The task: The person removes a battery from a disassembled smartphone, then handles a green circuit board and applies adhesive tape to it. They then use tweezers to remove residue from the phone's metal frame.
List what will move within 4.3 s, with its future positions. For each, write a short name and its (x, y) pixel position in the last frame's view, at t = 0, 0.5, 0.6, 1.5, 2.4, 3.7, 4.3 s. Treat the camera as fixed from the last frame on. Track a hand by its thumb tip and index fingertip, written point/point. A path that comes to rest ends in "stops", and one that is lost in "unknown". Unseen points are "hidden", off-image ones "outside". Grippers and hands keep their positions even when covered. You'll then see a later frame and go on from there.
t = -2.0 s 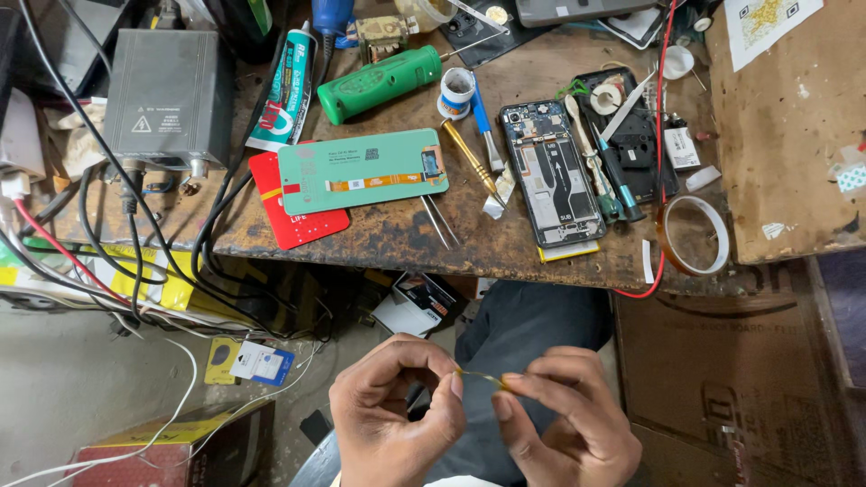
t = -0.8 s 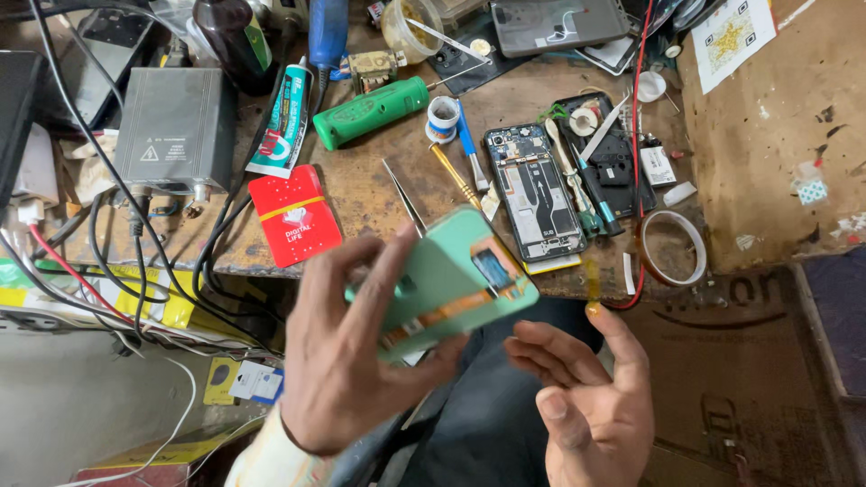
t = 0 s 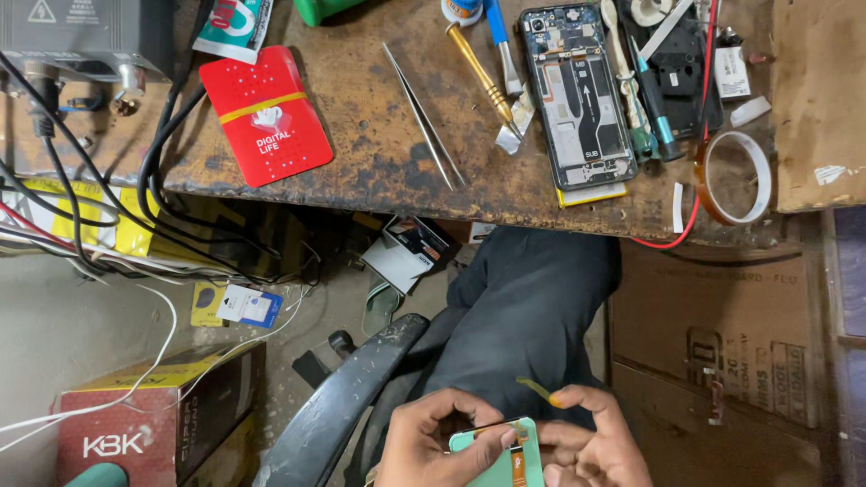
strip of amber tape: (539, 391) (510, 442) (510, 442) (517, 444) (514, 447) (513, 286) outside
green-backed display panel with orange flex cable: (498, 467) (507, 458) (507, 459) (511, 466) (508, 475) (536, 350) outside
left hand: (503, 434)/(494, 426) (505, 474)/(503, 402) (506, 474)/(505, 401) (504, 442)/(506, 408) (497, 452)/(502, 418) (443, 352)/(421, 286) (691, 127)/(640, 17)
right hand: (551, 460)/(559, 394) (611, 457)/(548, 437) (610, 454)/(546, 436) (616, 454)/(550, 442) (533, 454)/(554, 392) (571, 376)/(565, 331) outside

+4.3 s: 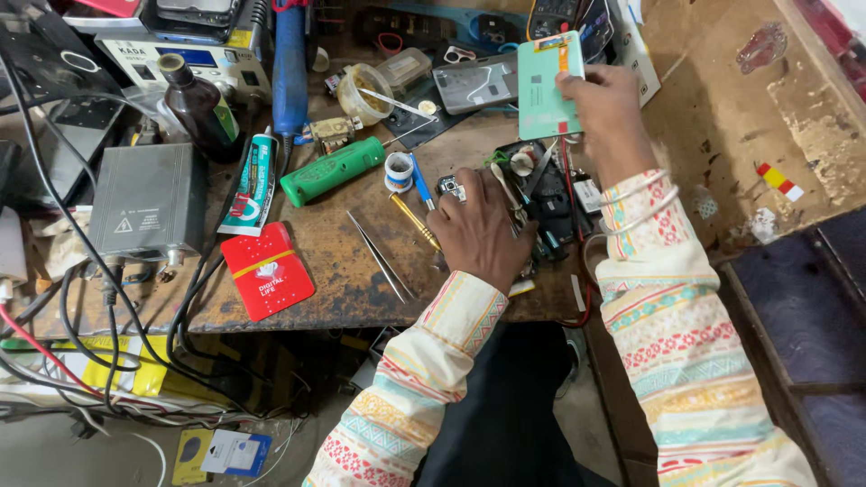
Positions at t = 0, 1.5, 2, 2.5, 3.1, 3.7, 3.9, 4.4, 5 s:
green-backed display panel with orange flex cable: (549, 87) (508, 73) stops
smartphone frame: (476, 223) (376, 282) (380, 350) (373, 345) (319, 327) (140, 354) (248, 334) (306, 345) (311, 340)
curved-tip metal tweezers: (540, 168) hidden (640, 160) (592, 195) (522, 287) (507, 302) (509, 291) (360, 263) (370, 234)
left hand: (534, 226)/(478, 174) (332, 259)/(342, 170) (304, 269)/(339, 231) (280, 285)/(311, 241) (221, 266)/(271, 221) outside/(38, 256) (118, 286)/(153, 236) (183, 281)/(217, 236) (191, 278)/(262, 231)
right hand: (558, 78)/(560, 71) (542, 164)/(565, 168) (626, 147)/(631, 147) (548, 192)/(560, 171) (481, 259)/(483, 244) (481, 273)/(474, 254) (491, 261)/(473, 254) (297, 249)/(301, 226) (283, 219)/(294, 209)

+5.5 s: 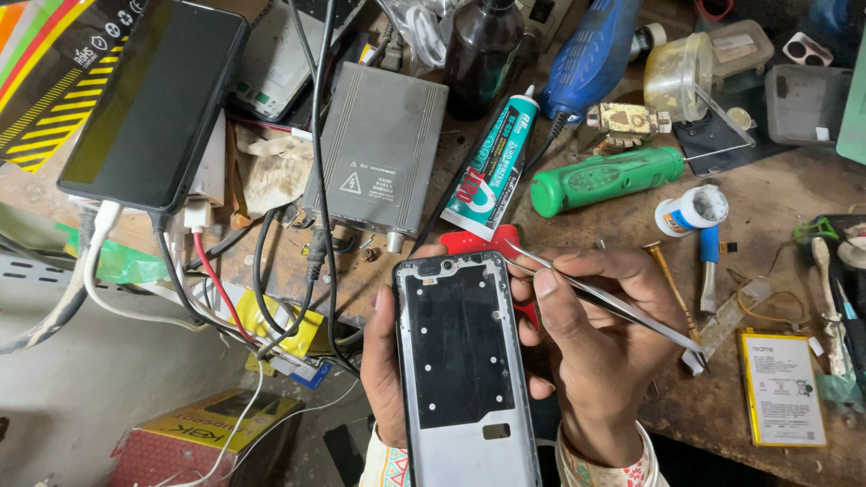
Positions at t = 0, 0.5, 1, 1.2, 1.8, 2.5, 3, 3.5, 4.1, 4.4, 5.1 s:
smartphone frame: (463, 375) (475, 389) (499, 403) (491, 400) (501, 399) (503, 413) (504, 414) (503, 403) stops
curved-tip metal tweezers: (608, 299) (595, 375) (576, 397) (575, 392) (622, 352) (603, 380) (633, 392) (631, 315) (621, 330) (612, 330) (596, 335)
left hand: (373, 287)/(451, 232) (405, 293)/(484, 267) (438, 306)/(510, 285) (440, 304)/(509, 280) (443, 306)/(526, 280) (453, 318)/(526, 287) (457, 319)/(541, 291) (459, 292)/(538, 267) (464, 296)/(540, 284) (461, 296)/(537, 282) (456, 290)/(528, 275)
right hand: (551, 280)/(572, 263) (531, 361)/(558, 336) (533, 385)/(558, 363) (503, 369)/(530, 333) (526, 342)/(563, 303) (506, 365)/(554, 329) (537, 373)/(596, 343) (560, 319)/(618, 282) (546, 330)/(580, 301) (537, 333)/(567, 306) (518, 328)/(543, 310)

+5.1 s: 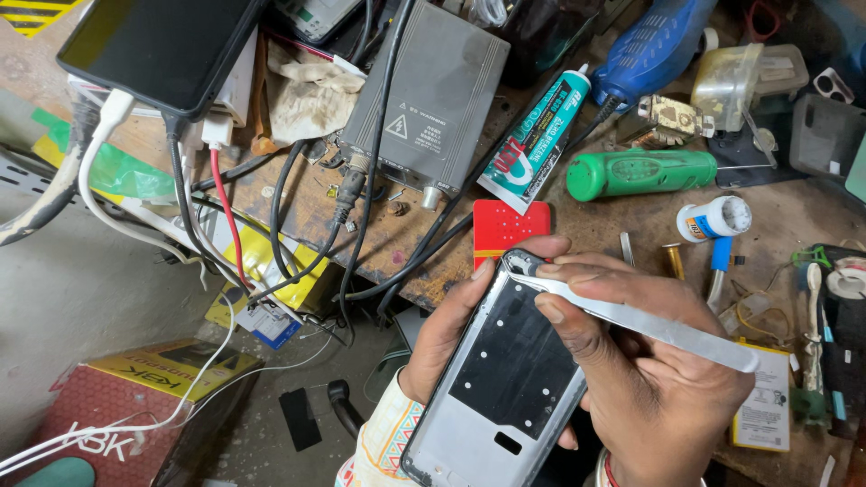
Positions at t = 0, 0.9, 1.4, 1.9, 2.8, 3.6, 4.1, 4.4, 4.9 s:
smartphone frame: (510, 377) (517, 383) (517, 375) (521, 369) (529, 385) (509, 368) (520, 365) (528, 365) (456, 399)
curved-tip metal tweezers: (636, 319) (679, 324) (670, 333) (637, 311) (661, 375) (496, 476) outside outside (659, 412)
left hand: (477, 258)/(551, 254) (490, 271)/(566, 269) (490, 258)/(568, 260) (482, 251)/(560, 246) (494, 274)/(578, 265) (450, 250)/(516, 250) (468, 259)/(525, 247) (474, 268)/(534, 256) (286, 410)/(393, 289)
right hand: (550, 304)/(583, 288) (601, 314)/(647, 289) (581, 302)/(630, 298) (585, 298)/(624, 267) (604, 341)/(623, 326) (487, 476)/(494, 453) outside outside (605, 435)/(632, 387)

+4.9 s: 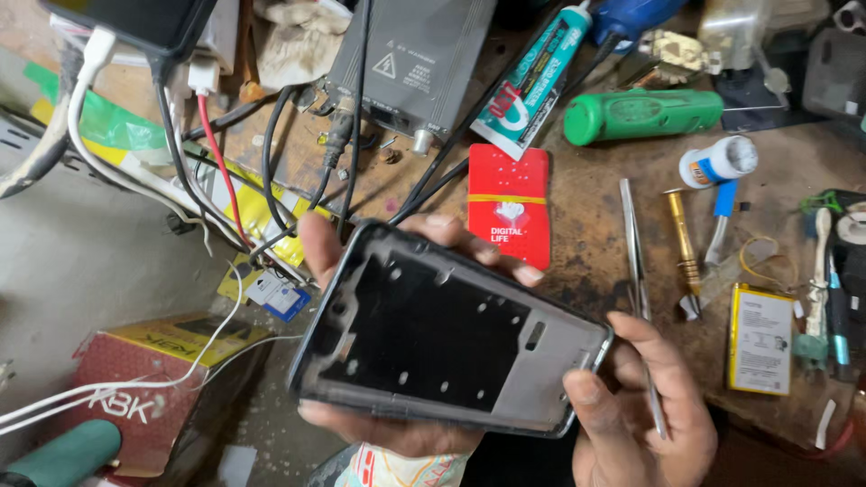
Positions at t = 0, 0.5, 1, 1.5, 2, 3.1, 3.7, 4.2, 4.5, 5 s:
smartphone frame: (451, 338) (588, 413) (509, 355) (519, 354) (506, 356) (508, 358) (510, 364) (503, 363) (500, 362) (496, 363)
curved-tip metal tweezers: (647, 352) (733, 293) (723, 367) (665, 273) (634, 265) (634, 277) (568, 244) (548, 235) (541, 237) (539, 239)
left hand: (288, 335)/(387, 229) (528, 292)/(652, 316) (429, 289)/(511, 248) (429, 300)/(529, 273) (423, 270)/(533, 243) (430, 266)/(553, 277) (444, 270)/(550, 279) (442, 268)/(544, 280) (439, 268)/(540, 280) (433, 266)/(540, 292)
right hand: (596, 376)/(621, 332) (641, 322)/(658, 260) (725, 356)/(674, 318) (630, 279)/(621, 258) (585, 261)/(613, 246) (583, 266)/(621, 254) (514, 266)/(526, 241) (490, 261)/(505, 235) (483, 263)/(498, 237) (477, 264)/(496, 239)

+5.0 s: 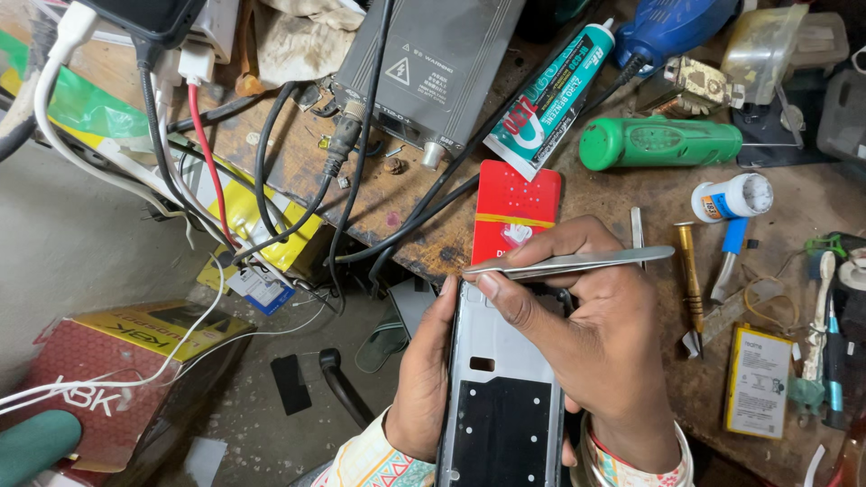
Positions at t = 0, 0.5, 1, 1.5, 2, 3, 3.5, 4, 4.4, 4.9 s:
curved-tip metal tweezers: (570, 264) (571, 261) (571, 263) (576, 262) (579, 265) (579, 264) (580, 262) (647, 304) (613, 307) (617, 307)
right hand: (495, 284)/(520, 257) (501, 283)/(530, 259) (500, 283)/(528, 258) (504, 278)/(532, 257) (504, 278)/(533, 253) (507, 279)/(533, 257) (511, 282)/(535, 260) (587, 281)/(577, 265) (547, 286)/(551, 265) (564, 302)/(570, 274)

